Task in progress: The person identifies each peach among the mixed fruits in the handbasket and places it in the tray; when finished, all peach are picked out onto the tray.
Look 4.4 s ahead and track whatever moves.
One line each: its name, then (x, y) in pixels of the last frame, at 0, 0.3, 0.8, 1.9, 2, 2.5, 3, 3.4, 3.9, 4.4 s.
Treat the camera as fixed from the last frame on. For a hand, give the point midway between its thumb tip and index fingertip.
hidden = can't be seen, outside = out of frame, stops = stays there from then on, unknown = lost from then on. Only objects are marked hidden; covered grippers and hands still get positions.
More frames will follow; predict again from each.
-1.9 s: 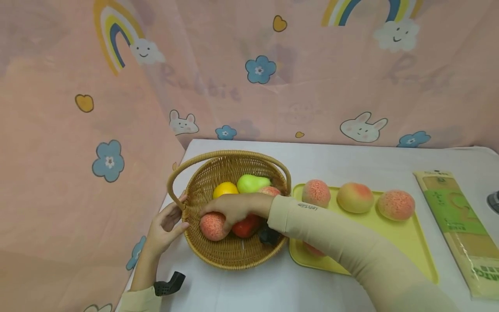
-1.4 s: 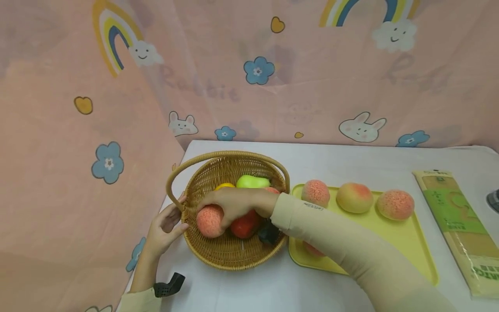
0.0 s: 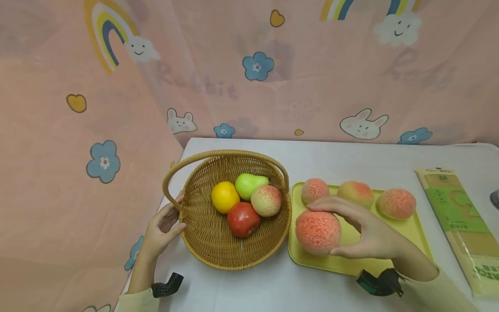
pink speckled peach: (317, 231) (351, 238) (365, 243) (356, 246) (354, 250) stops
right hand: (327, 229) (359, 234) (371, 236) (364, 234) (366, 231) (345, 224) (284, 211) (263, 200) (258, 198) (257, 202)

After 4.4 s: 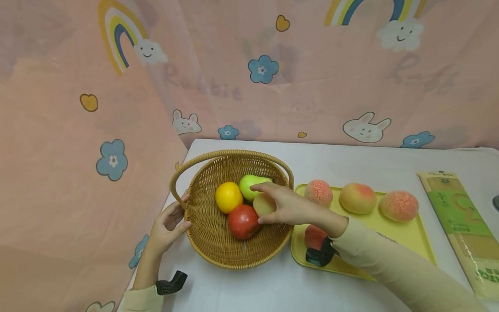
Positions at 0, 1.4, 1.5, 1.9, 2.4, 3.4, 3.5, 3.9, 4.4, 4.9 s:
pink and pale yellow peach: (267, 205) (255, 214) (255, 214) (256, 216) (255, 218) (256, 222) (256, 223) (256, 224) (269, 218) (320, 216)
right hand: (261, 202) (259, 211) (260, 212) (261, 215) (261, 218) (261, 224) (260, 224) (260, 223) (273, 214) (328, 212)

